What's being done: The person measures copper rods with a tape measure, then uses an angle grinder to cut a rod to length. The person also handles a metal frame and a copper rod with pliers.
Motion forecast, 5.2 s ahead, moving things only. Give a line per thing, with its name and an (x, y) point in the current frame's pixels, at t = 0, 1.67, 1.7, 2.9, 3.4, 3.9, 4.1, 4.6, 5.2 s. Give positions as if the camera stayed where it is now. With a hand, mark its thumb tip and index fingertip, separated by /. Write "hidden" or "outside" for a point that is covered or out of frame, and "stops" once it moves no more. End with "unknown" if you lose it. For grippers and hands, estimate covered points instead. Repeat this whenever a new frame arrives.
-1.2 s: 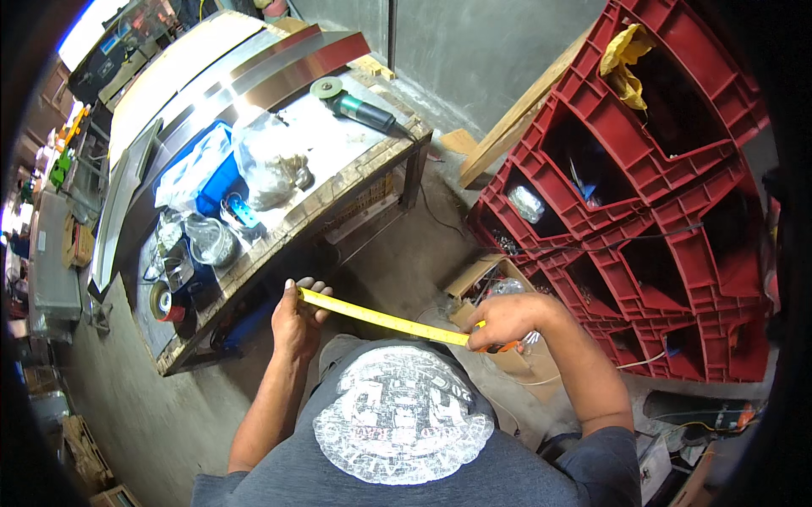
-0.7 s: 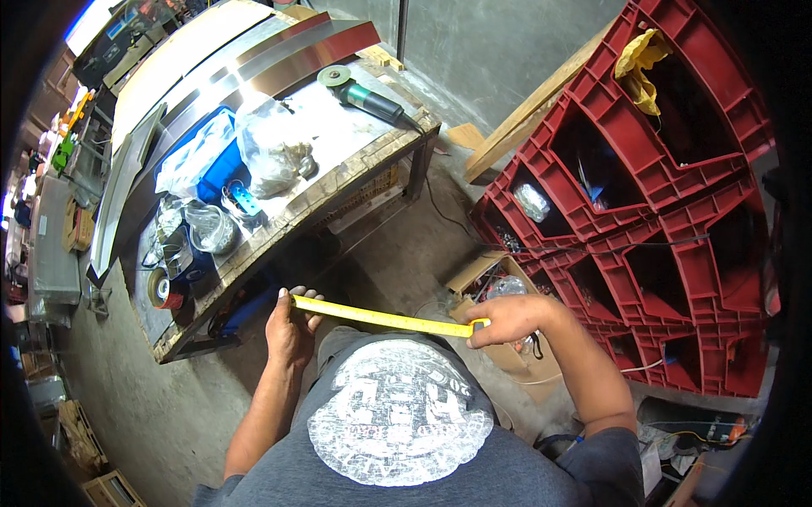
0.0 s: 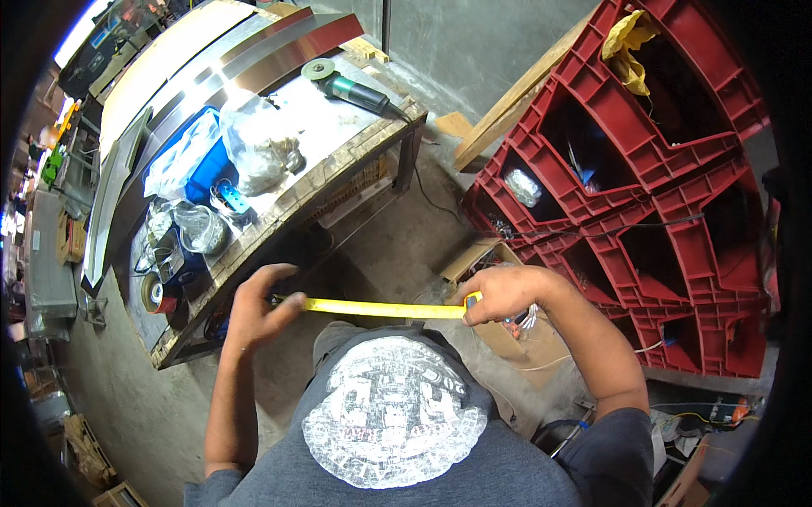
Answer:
left hand: (304, 301)/(296, 276) (384, 324)/(379, 310) (383, 324)/(378, 311) (382, 324)/(378, 310) (385, 320)/(380, 306) (382, 320)/(376, 308) (380, 329)/(371, 316) (290, 347)/(300, 323) (284, 330)/(290, 307)

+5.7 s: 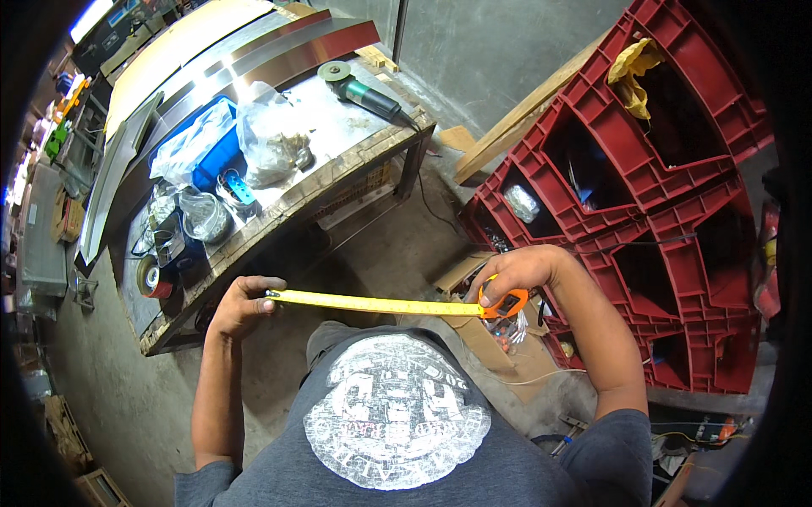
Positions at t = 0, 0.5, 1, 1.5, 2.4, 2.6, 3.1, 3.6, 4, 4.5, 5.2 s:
orange tape measure with yellow blade: (504, 302) (502, 300) (499, 301) (478, 284) (474, 279) (476, 279) (475, 277) (468, 277) stops
copper rod with brass fitting: hidden hidden hidden (347, 293) (343, 293) (346, 293) (348, 293) (344, 290) (356, 296) (357, 291) (361, 282)
left hand: (271, 307)/(281, 284) (253, 296)/(264, 275) (271, 287)/(270, 261) (371, 305)/(367, 287) (368, 305)/(363, 287) (369, 306)/(364, 288) (372, 308)/(373, 284) (370, 303)/(364, 288) (383, 309)/(376, 295) (386, 301)/(380, 289) (391, 291)/(385, 281)
right hand: (484, 306)/(473, 311) (482, 307)/(469, 304) (479, 307)/(469, 306) (454, 289)/(447, 288) (450, 283)/(443, 283) (452, 283)/(444, 284) (450, 284)/(444, 285) (445, 286)/(434, 282) (448, 290)/(439, 290) (454, 287)/(445, 284) (443, 280)/(437, 282)

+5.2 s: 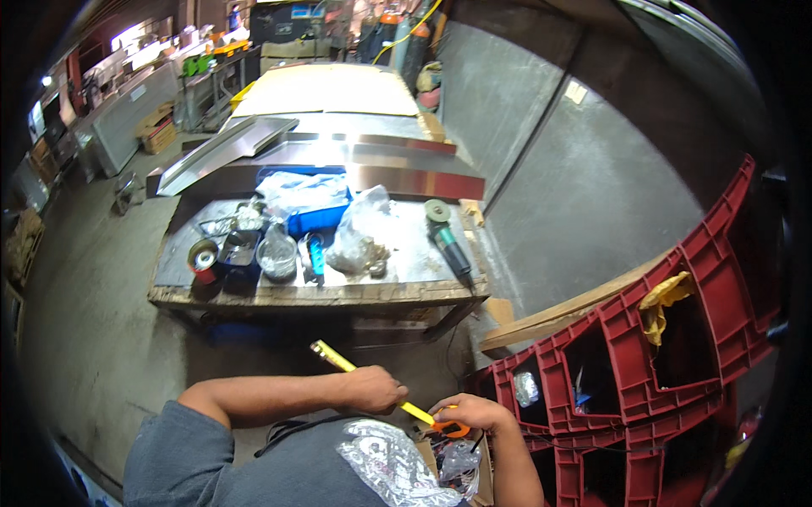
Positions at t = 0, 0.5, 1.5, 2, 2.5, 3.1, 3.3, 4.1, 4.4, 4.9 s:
orange tape measure with yellow blade: (452, 427) (440, 445) (425, 342) (403, 246) stops
copper rod with brass fitting: (372, 387) (355, 362) (340, 329) (350, 273) (398, 263) (419, 248) (416, 248) (442, 269) (430, 268) (447, 289)
green and black angle grinder: (447, 241) (447, 241) (447, 241) (443, 235) (445, 242) (451, 214) (457, 217) (478, 249) (513, 288) (511, 359)
left hand: (391, 406)/(389, 396) (365, 375)/(363, 370) (336, 334)/(332, 337) (350, 275)/(345, 280) (399, 263)/(401, 269) (414, 250)/(416, 251) (411, 251)/(414, 252) (436, 269)/(435, 270) (427, 268)/(424, 272) (455, 292)/(452, 291)
right hand: (435, 418)/(429, 418) (431, 435)/(420, 437) (418, 329)/(428, 326) (434, 253)/(447, 248) (435, 255)/(437, 257) (455, 218)/(450, 223) (468, 225)/(459, 220) (502, 252)/(487, 253) (517, 289)/(513, 290) (506, 365)/(507, 361)

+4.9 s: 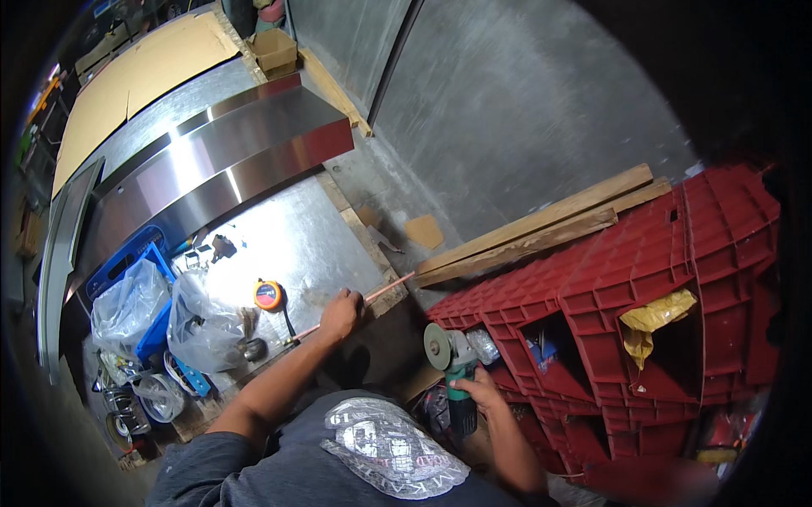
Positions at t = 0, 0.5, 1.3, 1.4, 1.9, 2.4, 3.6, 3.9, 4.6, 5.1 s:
green and black angle grinder: (458, 379) (461, 352) (418, 306) stops
left hand: (360, 306)/(356, 302) (363, 291)/(359, 287) stops
right hand: (454, 384)/(453, 369) (459, 354)/(454, 344) (408, 308)/(413, 298) (407, 307)/(412, 298) (406, 308)/(410, 299) stops

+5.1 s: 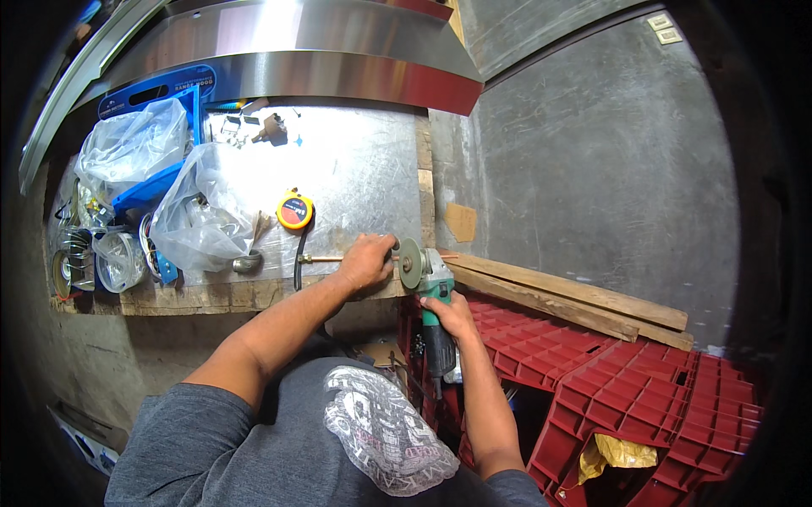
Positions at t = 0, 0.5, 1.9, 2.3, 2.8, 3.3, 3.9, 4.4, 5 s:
copper rod with brass fitting: (378, 257) (378, 257) (371, 261) (370, 257) (371, 258) (368, 257) (365, 256) (367, 293) (369, 299)
green and black angle grinder: (436, 304) (437, 307) (428, 309) (427, 305) (427, 306) (427, 307) (432, 318) (436, 330) (439, 336)
left hand: (389, 261)/(391, 248) (390, 265)/(392, 252) (373, 268)/(366, 260) stops
right hand: (424, 301)/(427, 298) (426, 304)/(429, 302) (417, 303)/(420, 306) (417, 300)/(420, 303) (416, 300)/(419, 303) (416, 302)/(419, 301) (424, 314)/(423, 311) (433, 326)/(428, 320) (437, 330)/(431, 323)

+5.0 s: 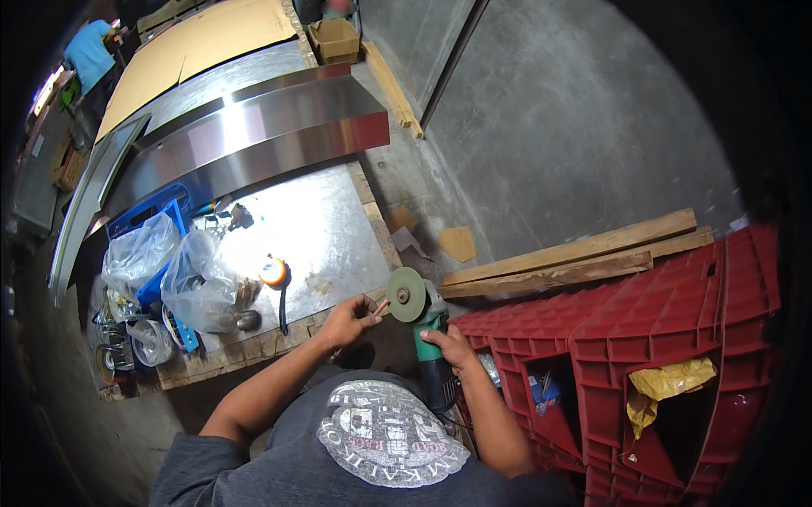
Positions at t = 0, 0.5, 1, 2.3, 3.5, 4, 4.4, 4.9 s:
copper rod with brass fitting: (357, 326) (360, 327) (360, 326) (363, 338) hidden (360, 266) (432, 302) hidden
green and black angle grinder: (430, 338) (430, 340) (435, 342) (436, 346) (340, 259) (322, 250) (283, 250) hidden
left hand: (378, 321)/(372, 314) (382, 325)/(368, 315) (380, 322)/(374, 318) (388, 327)/(379, 327) (351, 320)/(327, 285) (315, 305)/(297, 268) (297, 300)/(272, 272) (219, 358)/(183, 344)
right hand: (424, 333)/(421, 330) (425, 335)/(423, 330) (428, 337)/(426, 333) (430, 340)/(427, 336) (340, 250)/(337, 264) (347, 258)/(347, 263) (425, 296)/(426, 299) (382, 287)/(384, 286)

